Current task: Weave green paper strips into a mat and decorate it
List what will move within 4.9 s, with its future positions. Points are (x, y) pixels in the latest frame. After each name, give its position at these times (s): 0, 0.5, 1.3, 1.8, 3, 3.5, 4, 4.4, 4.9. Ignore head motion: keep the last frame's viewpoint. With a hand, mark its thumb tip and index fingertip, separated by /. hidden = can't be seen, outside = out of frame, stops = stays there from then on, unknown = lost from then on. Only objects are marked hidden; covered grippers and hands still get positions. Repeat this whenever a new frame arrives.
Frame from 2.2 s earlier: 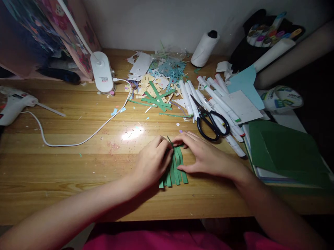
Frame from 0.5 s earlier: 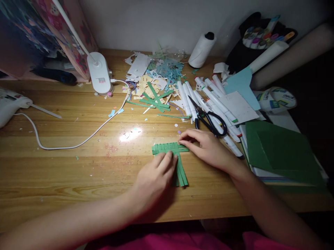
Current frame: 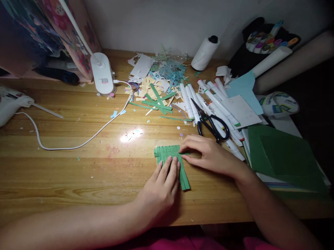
green woven paper mat: (172, 162) (172, 164) (172, 164) (171, 164) (169, 167) (172, 164) (174, 174) (173, 178) (173, 178)
green paper strip: hidden hidden hidden hidden (156, 95) (156, 95) (154, 91) (161, 84) (170, 93)
left hand: (174, 183)/(180, 166) (175, 180)/(181, 166) (175, 181)/(181, 165) (175, 185)/(181, 168) (176, 190)/(180, 172) (172, 169)/(170, 175) (157, 105)/(157, 105) (157, 84)/(160, 81) (175, 87)/(170, 89)
right hand: (185, 155)/(181, 155) (184, 155)/(180, 155) (179, 155)/(176, 152) (176, 155)/(172, 152) (165, 160)/(160, 159) (173, 148)/(160, 144) (184, 143)/(173, 144) (183, 141)/(174, 138) (191, 137)/(195, 120)

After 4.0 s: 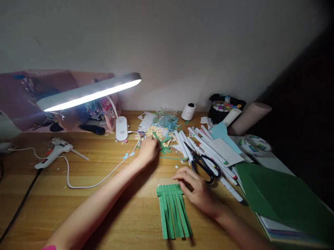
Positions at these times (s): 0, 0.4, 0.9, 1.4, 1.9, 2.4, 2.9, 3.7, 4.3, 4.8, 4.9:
green paper strip: (157, 138) (162, 134) (166, 143) (172, 191) (171, 194) (169, 196) stops
left hand: (160, 147)/(160, 147) (159, 134)/(161, 132) (169, 140)/(166, 140) (181, 191)/(180, 192) (166, 227)/(165, 206) (162, 199)/(162, 202) (161, 202)/(162, 202) (165, 212)/(165, 205) (153, 185)/(163, 198) (151, 179)/(162, 196) (150, 180)/(161, 197)
right hand: (182, 180)/(173, 181) (181, 178)/(173, 176) (185, 175)/(186, 160) (177, 198)/(179, 186) (176, 191)/(176, 195) (174, 200)/(171, 203) (171, 204)/(168, 202) (175, 200)/(173, 203) (171, 200)/(169, 203) stops

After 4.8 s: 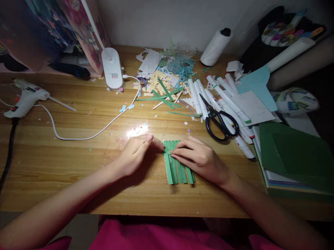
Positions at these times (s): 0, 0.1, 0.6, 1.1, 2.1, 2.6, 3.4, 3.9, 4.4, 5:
green woven paper mat: (178, 163) (178, 163) (178, 164) (178, 164) (185, 168) (179, 164) stops
green paper strip: (176, 153) (176, 153) (180, 153) (181, 153) (184, 150) (171, 145) (169, 145) (168, 145) (168, 145) (168, 149)
left hand: (154, 135)/(166, 151) (153, 135)/(165, 152) (155, 136)/(165, 156) (158, 141)/(166, 155) (171, 157)/(175, 153) (170, 153)/(174, 153) (170, 153)/(175, 149) (170, 153)/(173, 152) (170, 152)/(173, 151) (171, 155)/(174, 151)
right hand: (176, 155)/(172, 156) (175, 154)/(171, 157) (177, 154)/(173, 152) (175, 153)/(174, 153) (182, 152)/(176, 144) (175, 174)/(172, 131) (175, 171)/(168, 142) (174, 173)/(170, 147) (174, 165)/(172, 150) (177, 148)/(176, 140)

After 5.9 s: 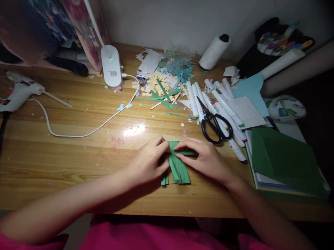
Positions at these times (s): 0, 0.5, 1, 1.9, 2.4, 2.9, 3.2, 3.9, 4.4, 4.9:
green paper strip: (181, 153) (178, 154) (171, 148) (182, 152) (182, 152) (181, 153) (183, 152) (183, 152) (181, 153) (182, 150)
left hand: (166, 158)/(170, 157) (175, 158)/(171, 156) (173, 152)/(171, 153) (172, 152)/(172, 151) (173, 157)/(176, 156) (177, 157)/(177, 155) (177, 157)/(176, 154) (177, 157)/(181, 150) (178, 156)/(181, 152) (177, 156)/(181, 154)
right hand: (179, 154)/(176, 152) (181, 151)/(176, 149) (178, 167)/(170, 144) (188, 137)/(180, 139) (189, 157)/(183, 152) (189, 146)/(183, 145) (187, 172)/(176, 142) (187, 154)/(180, 141) (182, 163)/(182, 141) (187, 146)/(187, 135)

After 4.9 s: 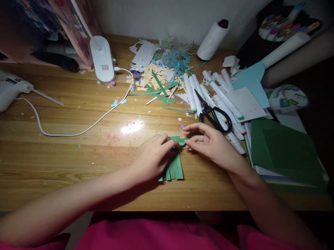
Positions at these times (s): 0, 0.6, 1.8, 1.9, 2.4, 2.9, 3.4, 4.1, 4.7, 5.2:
green woven paper mat: (173, 160) (174, 159) (170, 154) (170, 154) (169, 154) stops
green paper strip: (178, 145) (178, 150) (174, 150) (172, 150) (170, 153) (170, 151) stops
left hand: (174, 152)/(178, 149) (174, 160)/(179, 154) (172, 177)/(177, 164) (172, 179)/(178, 164) (174, 186)/(178, 168) (165, 177)/(171, 164) (167, 177)/(176, 161) (168, 180)/(174, 163) (169, 182)/(175, 163) (169, 184)/(174, 165)
right hand: (184, 141)/(184, 130) (186, 137)/(185, 140) (179, 149)/(178, 149) (177, 151)/(176, 149) (172, 148)/(172, 148) (180, 155)/(175, 149) (177, 149)/(174, 148) (179, 148)/(174, 145) (172, 149)/(169, 148) (165, 150)/(162, 148)

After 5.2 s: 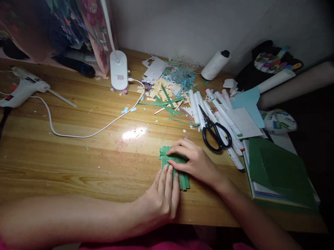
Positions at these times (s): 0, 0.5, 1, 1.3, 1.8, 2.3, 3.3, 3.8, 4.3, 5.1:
green woven paper mat: (174, 165) (175, 166) (174, 167) (180, 168) (176, 169) (177, 170) (177, 169) (185, 177) (179, 169) (174, 165)
green paper strip: (168, 97) (168, 97) (168, 97) (168, 97) (168, 97) (168, 97) (165, 87) (194, 169) (199, 162) (176, 168)
long thin green paper strip: (150, 104) (150, 104) (150, 104) (150, 104) (152, 102) hidden hidden (153, 87) stops
left hand: (174, 194)/(179, 175) (175, 194)/(179, 175) (173, 193)/(179, 178) (169, 161)/(170, 161) (156, 102)/(153, 101) (177, 118)/(178, 120) (163, 90)/(165, 94) (190, 153)/(188, 158) (170, 190)/(166, 170) (173, 195)/(174, 175)
right hand: (171, 159)/(168, 157) (169, 160)/(167, 156) (169, 161)/(160, 156) (178, 148)/(168, 143) (180, 145)/(171, 144) (186, 144)/(178, 148) (187, 146)/(178, 150) (204, 164)/(185, 153) (191, 157)/(192, 159) (177, 166)/(171, 170)

